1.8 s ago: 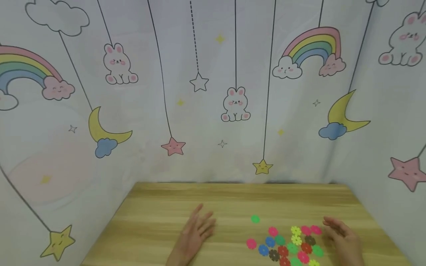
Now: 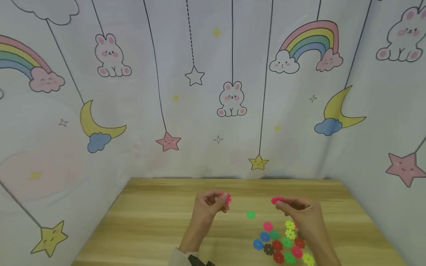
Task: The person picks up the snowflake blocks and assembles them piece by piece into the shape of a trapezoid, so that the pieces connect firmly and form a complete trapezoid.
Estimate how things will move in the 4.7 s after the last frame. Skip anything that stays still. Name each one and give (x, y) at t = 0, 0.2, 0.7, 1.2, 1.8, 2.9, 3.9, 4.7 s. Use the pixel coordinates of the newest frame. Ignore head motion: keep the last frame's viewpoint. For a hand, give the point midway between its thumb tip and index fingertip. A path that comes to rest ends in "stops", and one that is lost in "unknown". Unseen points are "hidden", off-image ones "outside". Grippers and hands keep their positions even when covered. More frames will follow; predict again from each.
pink snowflake block: (228, 199) (227, 194) (236, 200) (239, 204) (239, 206) (230, 199) (229, 198) (226, 196)
pink snowflake block: (277, 200) (268, 195) (253, 196) (250, 201) (249, 205) (240, 195) (238, 193) (235, 192)
light green snowflake block: (251, 215) (251, 215) (251, 215) (251, 215) (251, 215) (251, 215) (252, 212) (247, 191)
left hand: (225, 196) (225, 191) (233, 193) (236, 197) (236, 201) (227, 193) (226, 192) (223, 191)
right hand: (271, 199) (263, 194) (250, 194) (245, 200) (242, 203) (246, 205) (246, 210) (242, 187)

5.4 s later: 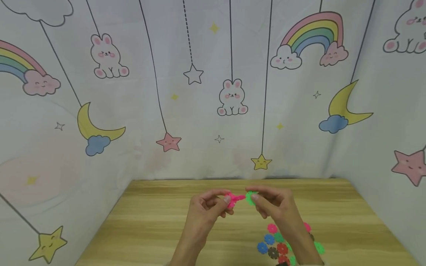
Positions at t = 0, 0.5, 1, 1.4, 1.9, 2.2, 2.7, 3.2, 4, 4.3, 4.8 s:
pink snowflake block: (230, 201) (231, 203) (232, 211) (232, 212) (235, 220) (233, 234) (235, 239) (230, 232) stops
pink snowflake block: (240, 197) (241, 202) (242, 211) (242, 212) (245, 218) (240, 227) (238, 224) (236, 221) stops
light green snowflake block: (251, 198) (250, 201) (251, 210) (252, 212) (253, 214) (249, 221) (251, 221) (244, 213) stops
pink snowflake block: (272, 228) (272, 228) (272, 228) (272, 228) (272, 228) (272, 228) (272, 228) (272, 227) (248, 225) stops
left hand: (227, 194) (229, 197) (231, 205) (231, 206) (237, 205) (244, 214) (245, 217) (238, 209) stops
right hand: (245, 191) (243, 196) (243, 199) (244, 201) (244, 201) (242, 202) (258, 208) (264, 223) (260, 223) (244, 219) (242, 220)

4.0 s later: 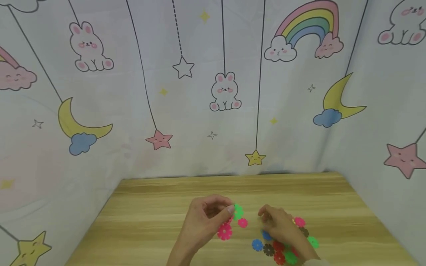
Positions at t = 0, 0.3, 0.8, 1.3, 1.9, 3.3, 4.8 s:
pink snowflake block: (243, 222) (242, 222) (245, 222) (250, 201) (247, 208) (243, 206) (242, 207)
blue snowflake block: (267, 235) (267, 235) (267, 235) (267, 235) (267, 235) (267, 235) (259, 195)
right hand: (254, 220) (238, 216) (237, 217) (244, 198) (242, 206) (256, 217) (252, 192)

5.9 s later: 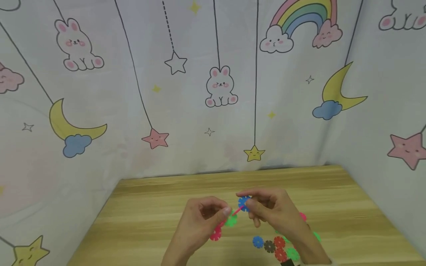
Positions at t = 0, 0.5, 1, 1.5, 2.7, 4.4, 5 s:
pink snowflake block: (215, 233) (224, 259) (235, 260) (235, 263) (238, 264) (234, 264) outside
pink snowflake block: (222, 225) (230, 249) (238, 249) (237, 250) (238, 251) (233, 248) (230, 260)
light green snowflake block: (231, 220) (235, 239) (240, 238) (240, 237) (240, 237) (233, 233) (235, 248)
pink snowflake block: (238, 211) (242, 228) (244, 227) (242, 226) (241, 225) (233, 220) (240, 234)
blue snowflake block: (244, 204) (247, 219) (249, 217) (247, 215) (244, 213) (232, 207) (247, 223)
dark green snowflake block: (278, 230) (278, 230) (278, 230) (279, 231) (261, 210) (276, 204) (260, 225)
left hand: (228, 210) (242, 215) (242, 213) (240, 211) (237, 211) (230, 208) (240, 217)
right hand: (238, 198) (243, 205) (268, 214) (270, 223) (255, 206) (265, 200) (252, 217)

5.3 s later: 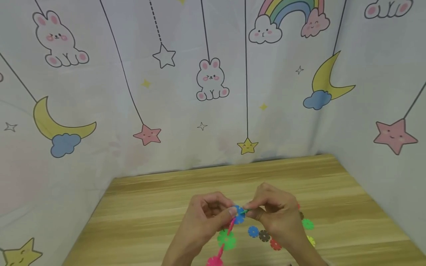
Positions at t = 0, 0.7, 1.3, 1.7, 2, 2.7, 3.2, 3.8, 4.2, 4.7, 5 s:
pink snowflake block: (215, 262) (203, 198) (212, 249) (203, 251) (200, 247) (196, 230) hidden hidden hidden hidden hidden
pink snowflake block: (221, 251) hidden hidden hidden hidden (201, 222) hidden hidden hidden hidden hidden
light green snowflake block: (227, 239) (215, 195) (214, 219) (214, 235) (211, 232) (206, 215) (197, 206) (193, 220) (195, 222) (198, 218) (200, 216)
pink snowflake block: (231, 226) (224, 197) hidden hidden hidden hidden (205, 202) (202, 214) (204, 217) (205, 214) (207, 212)
blue snowflake block: (238, 214) (234, 194) (226, 215) (219, 211) (214, 208) (209, 192) (210, 195) (208, 206) (211, 211) (212, 208) (214, 205)
dark green snowflake block: (244, 211) (243, 199) (237, 217) (232, 208) (227, 204) (222, 188) (224, 191) (223, 203) (226, 208) (226, 205) (227, 201)
yellow snowflake block: hidden hidden hidden (285, 207) (285, 207) (283, 203) (248, 174) (232, 194) (236, 197) (233, 197) (234, 193)
left hand: (232, 209) (217, 192) (235, 214) (228, 208) (222, 202) (217, 186) (220, 188) (219, 200) (223, 204) (225, 199) (226, 199)
right hand: (241, 209) (242, 204) (240, 216) (267, 186) (280, 193) (272, 201) (242, 181) (233, 201) (236, 205) (235, 209) (236, 202)

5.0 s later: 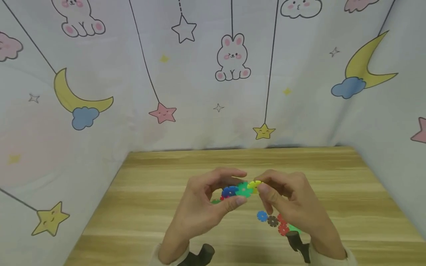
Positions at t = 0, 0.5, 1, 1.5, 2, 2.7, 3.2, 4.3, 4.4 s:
pink snowflake block: hidden (234, 244) (235, 245) (230, 245) (227, 250) (221, 258) (222, 262) (214, 263) (214, 262)
pink snowflake block: hidden (235, 237) (236, 237) (230, 236) (228, 240) (223, 247) (223, 252) (217, 255) (217, 253)
light green snowflake block: (216, 201) (236, 231) (237, 229) (230, 227) (228, 229) (224, 235) (225, 241) (220, 243) (220, 241)
pink snowflake block: (223, 198) (238, 224) (237, 221) (231, 217) (230, 219) (226, 224) (226, 229) (222, 231) (222, 229)
blue snowflake block: (230, 192) (240, 216) (238, 212) (232, 207) (232, 210) (229, 213) (230, 220) (228, 223) (227, 221)
dark green snowflake block: (244, 190) (250, 208) (247, 203) (241, 196) (242, 198) (240, 202) (240, 211) stops
yellow snowflake block: (254, 185) (258, 199) (256, 195) (249, 189) (250, 193) (249, 198) (250, 207) (246, 208) (245, 206)
pink snowflake block: (308, 198) (308, 198) (308, 198) (304, 198) (272, 185) (261, 191) (260, 199) (253, 198) (253, 197)
left hand: (242, 187) (249, 195) (249, 190) (243, 183) (244, 185) (244, 189) (248, 195) stops
right hand: (252, 192) (262, 194) (299, 187) (293, 195) (266, 185) (255, 191) (255, 198) (255, 192) (263, 187)

